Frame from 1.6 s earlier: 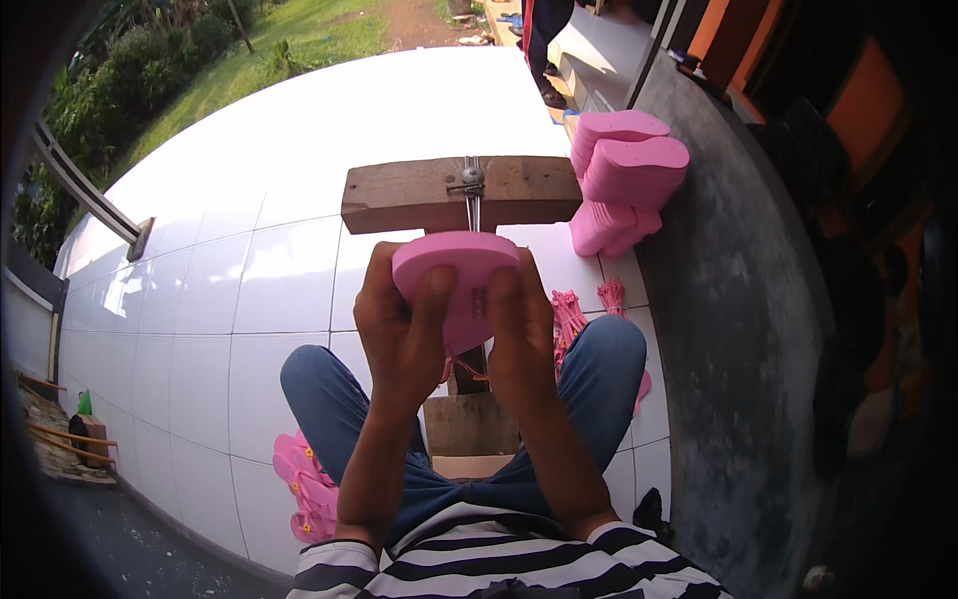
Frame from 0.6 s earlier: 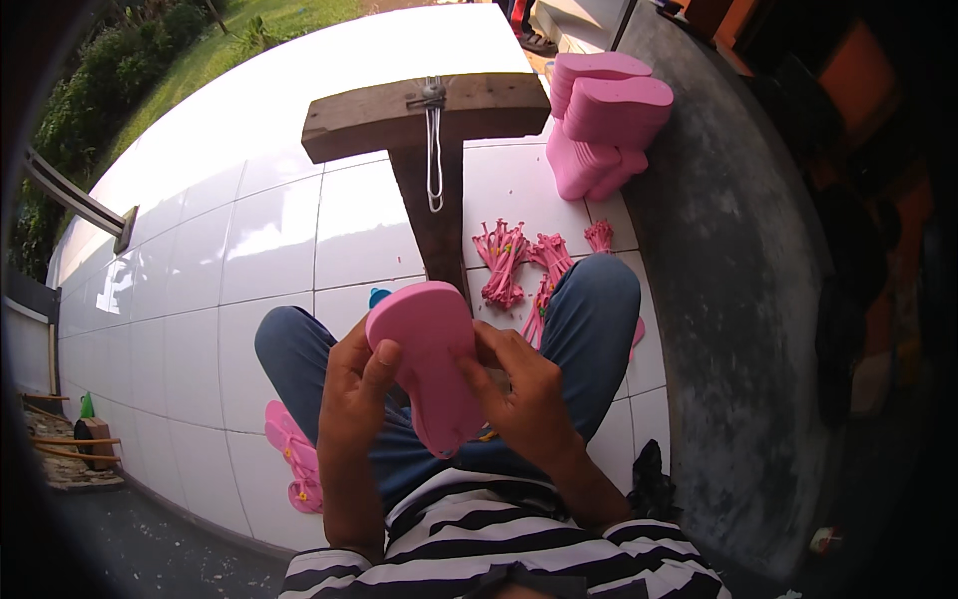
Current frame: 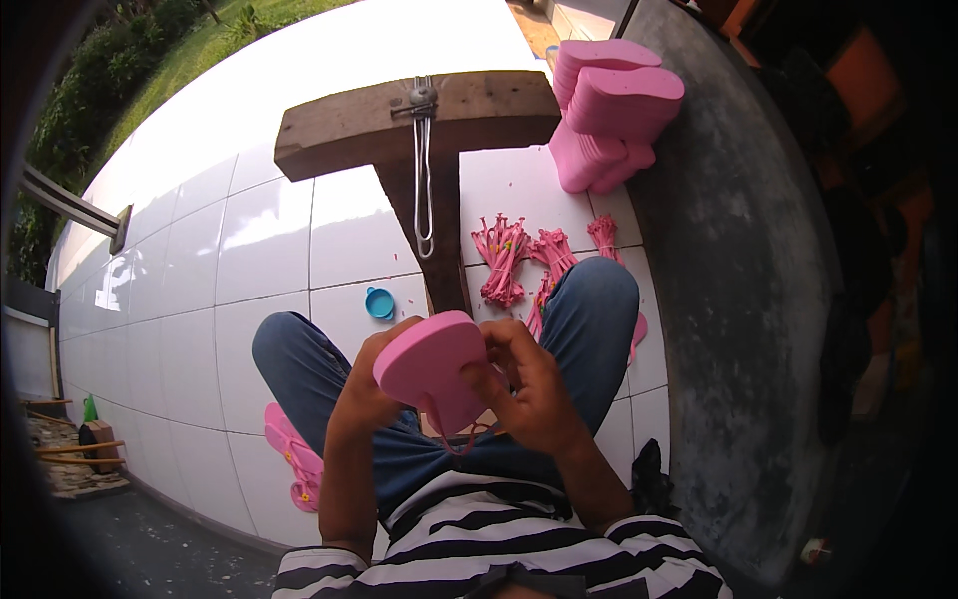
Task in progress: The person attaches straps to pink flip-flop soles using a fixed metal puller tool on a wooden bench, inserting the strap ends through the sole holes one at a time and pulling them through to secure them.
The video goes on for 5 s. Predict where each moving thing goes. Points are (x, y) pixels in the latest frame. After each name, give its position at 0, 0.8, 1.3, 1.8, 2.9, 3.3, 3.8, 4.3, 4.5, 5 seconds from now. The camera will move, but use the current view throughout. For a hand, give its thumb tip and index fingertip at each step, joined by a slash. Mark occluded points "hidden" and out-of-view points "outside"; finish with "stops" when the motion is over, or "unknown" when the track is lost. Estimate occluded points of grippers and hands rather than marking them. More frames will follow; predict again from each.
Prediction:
pink flip-flop with yellow flower: (437, 371) (461, 397) (510, 362) (430, 295) (472, 323) (472, 289) (503, 301) (445, 309) (255, 305) (284, 359)
pink flip-flop with green flower: (639, 331) (639, 331) (639, 331) (639, 331) (539, 385) (482, 366) (483, 346) (409, 329) (250, 360) (293, 401)
left hand: (444, 387)/(445, 341) (465, 422)/(468, 367) (342, 343)/(383, 357) (387, 363)/(391, 340) (456, 367)/(462, 341) (449, 385)/(454, 348) (474, 414)/(473, 371) (431, 430)/(418, 389) (287, 426)/(276, 382) (319, 394)/(318, 388)
right hand: (466, 375)/(470, 341) (496, 396)/(486, 360) (536, 354)/(531, 319) (666, 288)/(672, 283) (551, 457)/(606, 387) (488, 465)/(539, 385) (476, 436)/(536, 366) (453, 445)/(484, 357) (473, 421)/(481, 360) (508, 382)/(510, 347)

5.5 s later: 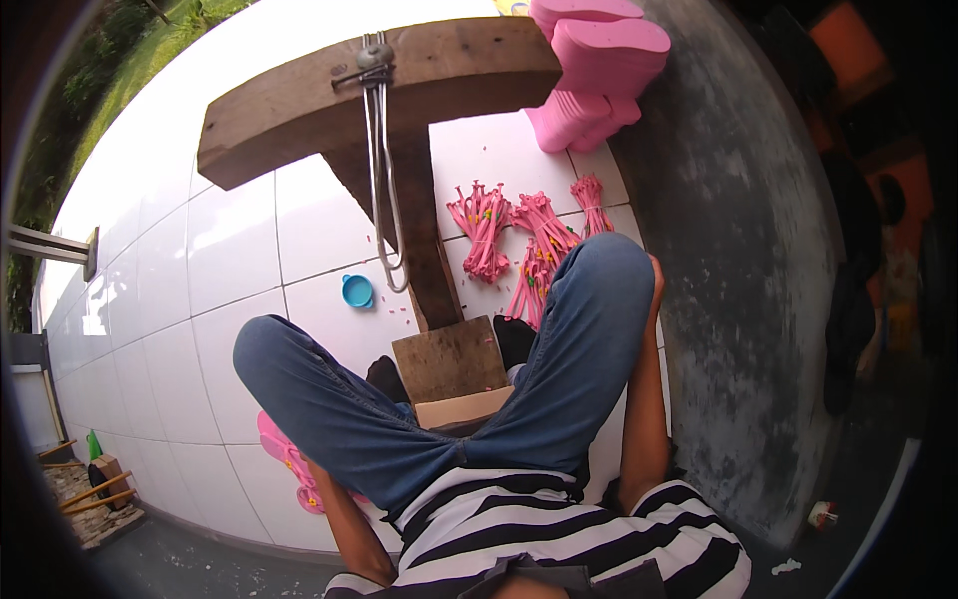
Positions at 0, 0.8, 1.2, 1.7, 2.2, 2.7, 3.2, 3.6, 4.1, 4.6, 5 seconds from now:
pink flip-flop sole: (587, 7) (587, 7) (587, 7) (587, 7) outside (635, 33) (474, 362) (416, 330) (381, 253) (344, 108) (388, 88)
left hand: (316, 419)/(311, 413) (245, 397)/(235, 390) (315, 345)/(311, 329) (338, 344)/(336, 328) (341, 341)/(339, 330) (397, 346)/(408, 305) (483, 398)/(460, 351) (430, 368)/(364, 357) (406, 271)/(322, 212) (380, 105)/(244, 37) (453, 160)/(343, 26)
right hand: (637, 258)/(633, 251) (570, 290)/(572, 286) (609, 186)/(613, 180) (544, 14)/outside (540, 3)/outside (639, 140)/(641, 89) (504, 445)/(530, 400) (449, 369)/(474, 308) (452, 297)/(477, 201) (431, 130)/(498, 100) (584, 25)/(619, 14)

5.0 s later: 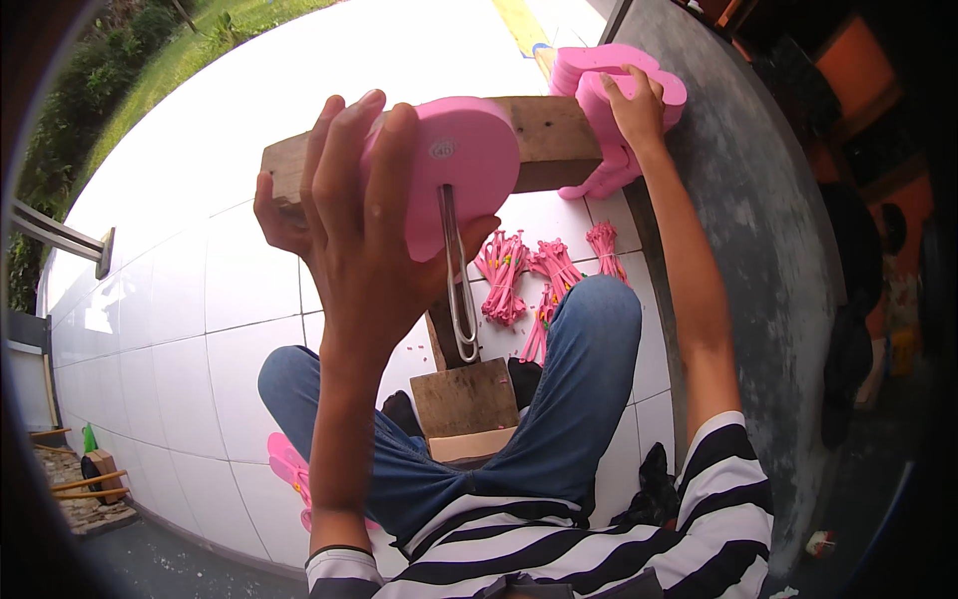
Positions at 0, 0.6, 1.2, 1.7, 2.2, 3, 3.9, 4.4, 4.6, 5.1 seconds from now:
pink flip-flop sole: (446, 177) (345, 202) stops
pink flip-flop sole: (647, 87) (638, 91) (496, 405) (465, 410) (415, 419) (437, 214) (449, 212) stops
left hand: (487, 224)/(401, 103) (448, 351)/(422, 328) (472, 414)/(461, 391) (458, 388)/(427, 378) (438, 354)/(391, 323) (415, 260)/(372, 252) (405, 366)/(396, 352) (424, 377)/(416, 363) (437, 376)/(431, 360) (497, 363)/(498, 348)
right hand: (605, 78)/(637, 66) (637, 105)/(634, 101) (529, 399)/(557, 342) (502, 392)/(515, 371) (494, 356)/(515, 305) (453, 260)/(503, 226) (589, 270)/(587, 268) (590, 320)/(586, 311) (595, 322)/(592, 310) (634, 281)/(630, 262)

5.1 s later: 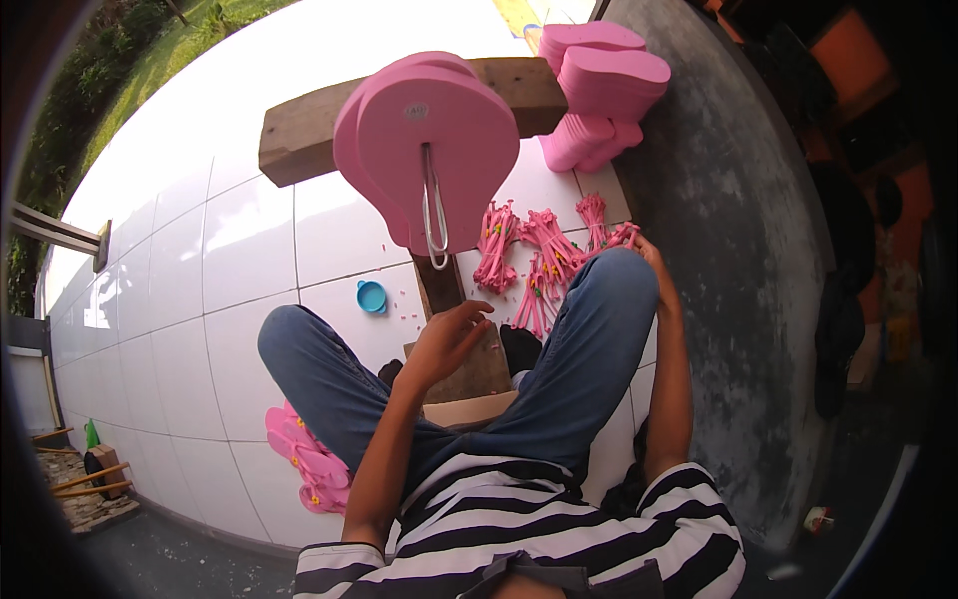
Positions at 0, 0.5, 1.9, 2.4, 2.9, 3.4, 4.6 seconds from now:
bundle of pink straps: (623, 237) (566, 256) (572, 271) stops
pink strap with green flower: hidden hidden hidden (455, 342) (459, 428) (456, 382) (479, 247)
pink strap with yellow flower: hidden hidden hidden (437, 348) (441, 433) (326, 407) (407, 391)
left hand: (488, 323)/(488, 309) (560, 268)/(554, 241) (541, 269)/(541, 288) (437, 355)/(443, 372) (438, 452)/(422, 452) (301, 405)/(339, 411) (365, 174)/(327, 123)
right hand: (621, 246)/(617, 229) (575, 253)/(563, 250) (570, 253)/(568, 258) (467, 362)/(471, 351) (479, 436)/(496, 418) (460, 395)/(460, 385) (495, 262)/(486, 234)

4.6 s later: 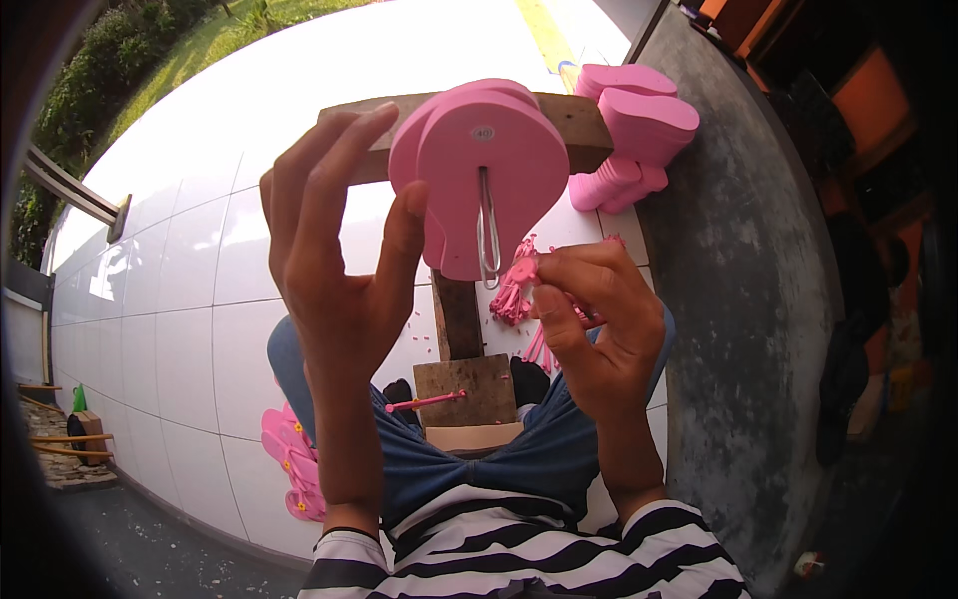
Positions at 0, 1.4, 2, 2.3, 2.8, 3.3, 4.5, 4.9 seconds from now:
pink flip-flop sole: (491, 177) (491, 202) (496, 290) (500, 325) (513, 284) (494, 379) (515, 341) (514, 336)
pink strap with green flower: (524, 274) (499, 266) hidden hidden hidden (524, 424) stops
left hand: (421, 187)/(392, 129) (463, 207)/(457, 172) (454, 288)/(458, 269) (476, 330)/(461, 300) (528, 287)/(501, 251) (505, 365)/(488, 330) (493, 349)/(468, 327) (480, 317)/(449, 288)
right hand: (537, 290)/(532, 262) (485, 219)/(507, 175) (491, 293)/(520, 256) (495, 335)/(533, 298) (492, 302)/(488, 227) (513, 453)/(565, 376) (493, 350)/(526, 307) (493, 334)/(530, 268)

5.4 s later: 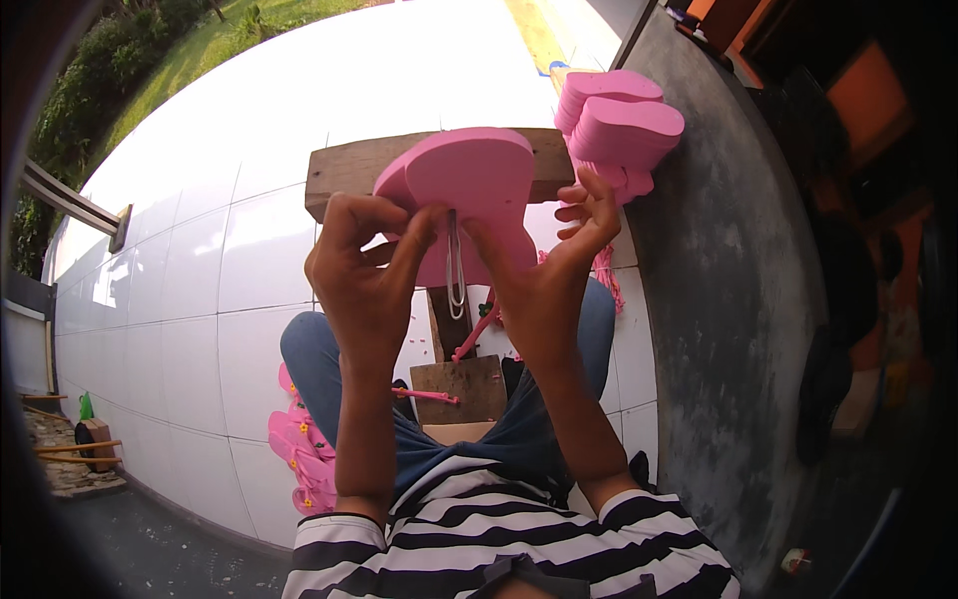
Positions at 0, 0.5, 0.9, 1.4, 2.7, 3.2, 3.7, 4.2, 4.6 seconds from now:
pink flip-flop sole: (473, 202) (469, 205) (469, 205) (469, 205) (484, 223) (509, 232) (505, 287) (455, 371) (453, 390)
pink strap with green flower: (479, 326) (485, 327) (489, 317) (492, 391) (464, 308) (461, 356) (462, 446) (467, 470) (455, 442)
left hand: (432, 206)/(403, 216) (465, 363)/(473, 355) (429, 371)/(431, 367) (488, 393)/(483, 381) (449, 239)/(422, 216) (496, 215)/(518, 217) (518, 295)/(513, 278) (437, 362)/(461, 341) (451, 349)/(450, 326)
right hand: (477, 224)/(576, 170) (471, 371)/(469, 368) (561, 380)/(547, 393) (499, 407)/(480, 381) (480, 300)/(483, 286) (466, 262)/(489, 156) (466, 303)/(484, 245) (481, 379)/(539, 334) (442, 396)/(459, 387)

